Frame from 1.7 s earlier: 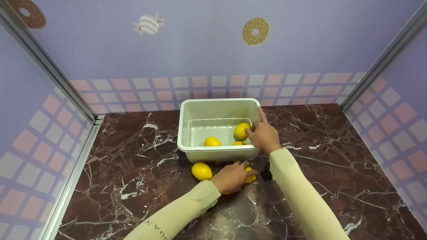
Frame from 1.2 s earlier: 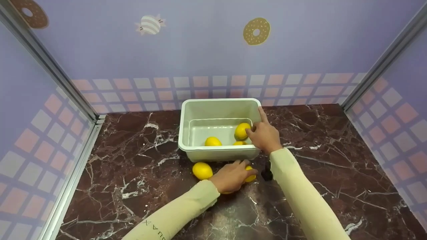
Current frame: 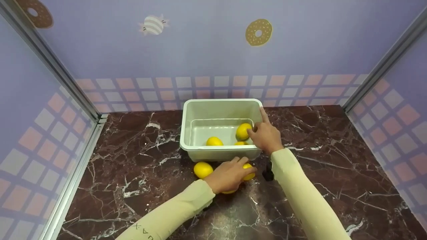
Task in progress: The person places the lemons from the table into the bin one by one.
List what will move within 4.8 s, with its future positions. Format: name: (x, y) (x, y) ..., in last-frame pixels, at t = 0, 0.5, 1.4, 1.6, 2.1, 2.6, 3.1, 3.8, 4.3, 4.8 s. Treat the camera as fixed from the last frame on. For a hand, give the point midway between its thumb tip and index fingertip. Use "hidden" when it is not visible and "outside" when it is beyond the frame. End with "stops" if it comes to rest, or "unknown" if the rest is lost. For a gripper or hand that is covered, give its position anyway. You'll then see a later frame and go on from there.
yellow lemon: (247, 172) (245, 171) (244, 169) (243, 168) (244, 167) (244, 166) (244, 164) (244, 160) (242, 151) (240, 139)
left hand: (247, 172) (245, 171) (244, 170) (243, 169) (244, 169) (244, 167) (244, 164) (244, 161) (244, 152) (241, 141)

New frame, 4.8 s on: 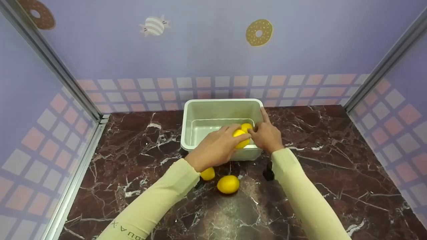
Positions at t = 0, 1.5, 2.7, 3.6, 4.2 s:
yellow lemon: (240, 139) (232, 116) (232, 111) (225, 136) (225, 136)
left hand: (241, 141) (235, 117) (234, 111) (233, 111) (228, 118)

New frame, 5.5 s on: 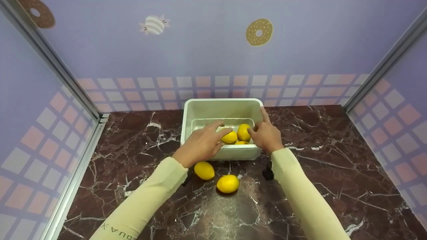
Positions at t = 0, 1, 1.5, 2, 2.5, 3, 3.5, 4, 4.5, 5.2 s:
left hand: (225, 134) (220, 158) (216, 165) (214, 168) (213, 171) (209, 172) (207, 173) (214, 173) stops

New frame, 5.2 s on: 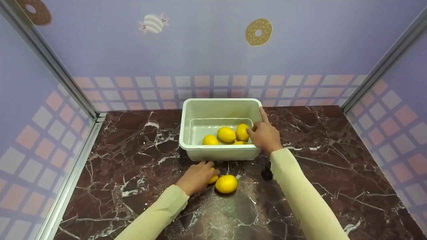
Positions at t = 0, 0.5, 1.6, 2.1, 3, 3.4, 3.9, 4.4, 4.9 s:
yellow lemon: (209, 176) (210, 174) (216, 171) (220, 169) (225, 164) (224, 158) (222, 150) (222, 142) (220, 136)
left hand: (211, 175) (211, 173) (217, 171) (221, 167) (229, 162) (227, 156) (226, 148) (224, 142) (219, 137)

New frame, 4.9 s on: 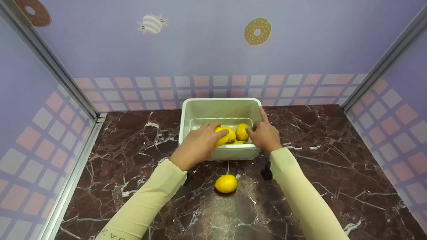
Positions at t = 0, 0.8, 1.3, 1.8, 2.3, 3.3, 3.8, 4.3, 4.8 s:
yellow lemon: (219, 136) (217, 130) (216, 126) (215, 123) (213, 120) (212, 115) (211, 115) (199, 140) (199, 140)
left hand: (219, 137) (217, 129) (217, 125) (214, 122) (213, 119) (213, 113) (211, 112) (210, 112) (212, 117)

